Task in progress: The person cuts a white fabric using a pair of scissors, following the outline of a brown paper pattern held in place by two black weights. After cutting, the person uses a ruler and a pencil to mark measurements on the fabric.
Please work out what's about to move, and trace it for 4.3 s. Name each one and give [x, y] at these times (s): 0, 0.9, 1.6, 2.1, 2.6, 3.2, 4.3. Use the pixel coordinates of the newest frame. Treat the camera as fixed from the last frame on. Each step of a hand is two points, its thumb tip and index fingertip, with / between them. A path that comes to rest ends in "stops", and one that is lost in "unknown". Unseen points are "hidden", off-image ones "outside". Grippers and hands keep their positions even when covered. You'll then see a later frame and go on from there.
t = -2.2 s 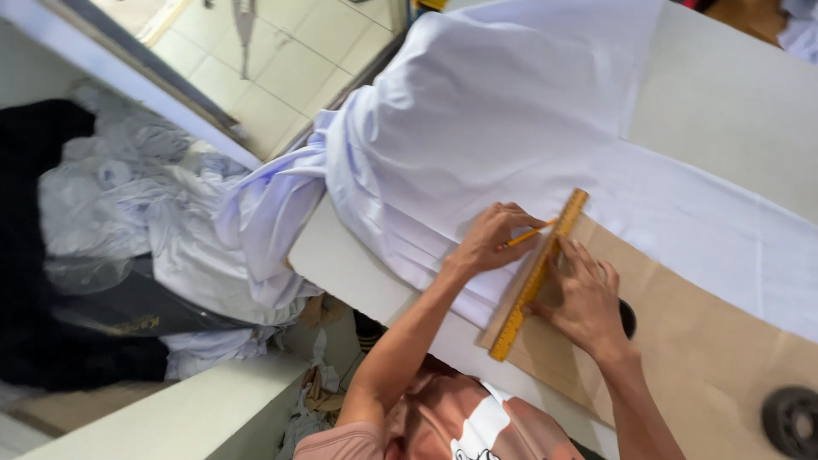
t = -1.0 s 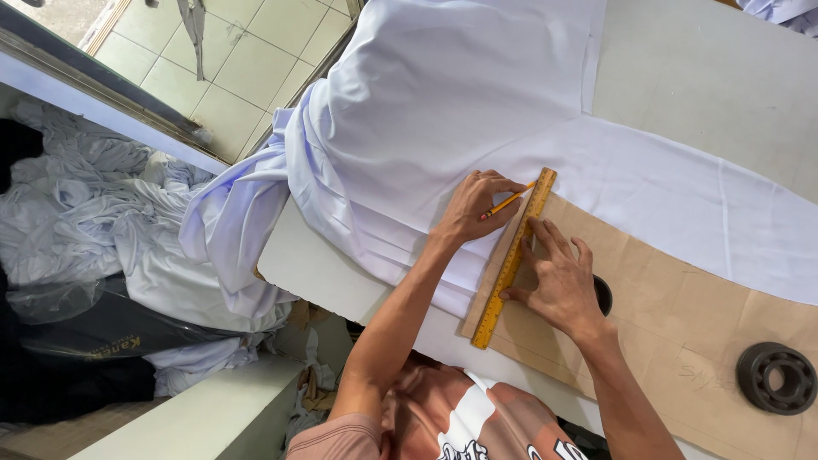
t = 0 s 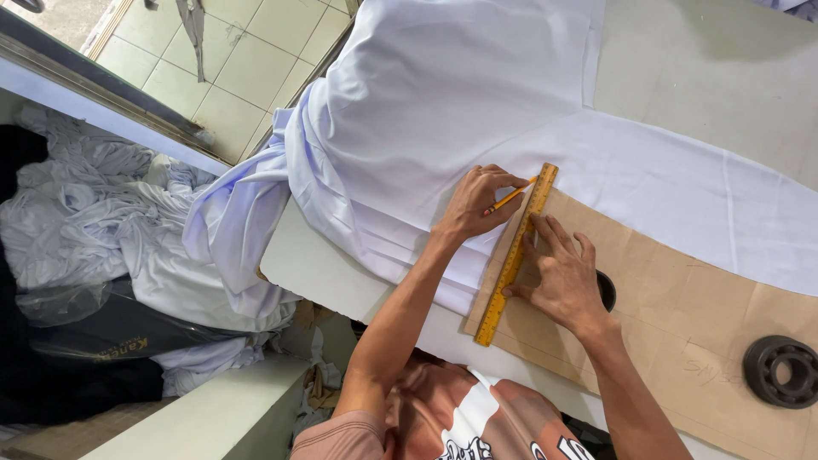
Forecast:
yellow pencil: [510, 195] [495, 208] [501, 214] [496, 224] [492, 235] [487, 250] [481, 283]
left hand: [521, 199]/[525, 190] [505, 211]/[515, 199] [512, 212]/[522, 203] [508, 221]/[518, 211] [503, 233]/[514, 222] [499, 246]/[510, 237] [496, 279]/[503, 270]

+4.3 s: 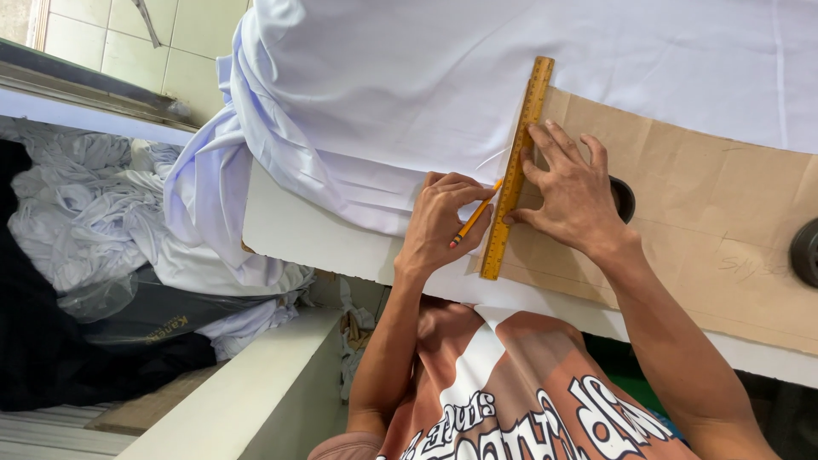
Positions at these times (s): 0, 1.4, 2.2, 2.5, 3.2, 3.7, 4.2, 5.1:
yellow pencil: [474, 217] [461, 262] [454, 286] [454, 291] [449, 297] [396, 291] [437, 251] [628, 273]
left hand: [491, 210]/[498, 199] [476, 254]/[484, 242] [468, 276]/[479, 263] [465, 286]/[476, 271] [461, 293]/[472, 280] [412, 281]/[418, 270] [449, 252]/[458, 230] [600, 290]/[644, 245]
right hand: [506, 220]/[522, 162] [505, 221]/[522, 163] [507, 220]/[522, 162] [509, 219]/[522, 162] [510, 219]/[522, 162] [509, 217]/[521, 160] [488, 244]/[504, 222] [616, 284]/[618, 283]

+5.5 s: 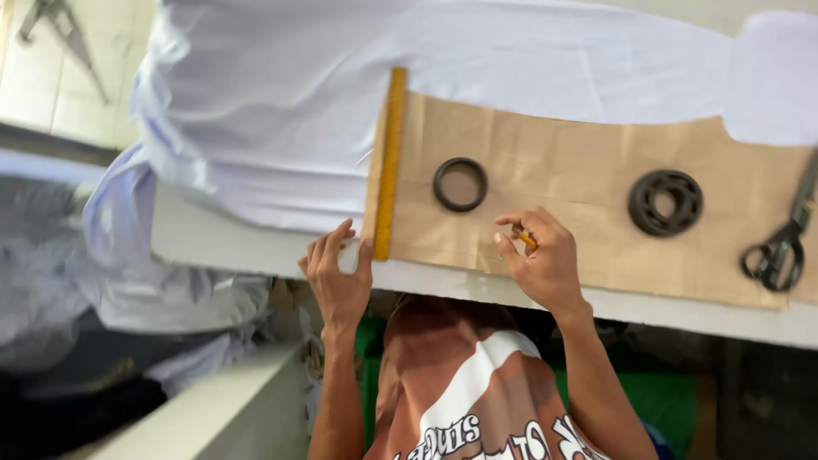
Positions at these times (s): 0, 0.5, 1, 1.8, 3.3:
yellow pencil: [525, 238] [460, 178] [541, 189] [541, 208] [598, 306]
yellow ruler: [390, 164] [390, 164] [390, 164] [390, 164] [600, 216]
thin black ring weight: [460, 184] [456, 183] [525, 195] [537, 201] [596, 211]
brown paper pattern: [594, 198] [594, 198] [604, 198] [615, 202] [664, 215]
left hand: [368, 239]/[351, 224] [369, 236]/[368, 231] [410, 240]/[414, 236] [435, 210]/[405, 189] [589, 293]/[590, 284]
right hand: [499, 238]/[498, 222] [431, 204]/[469, 157] [495, 202]/[545, 173] [513, 220]/[558, 175] [592, 301]/[591, 305]

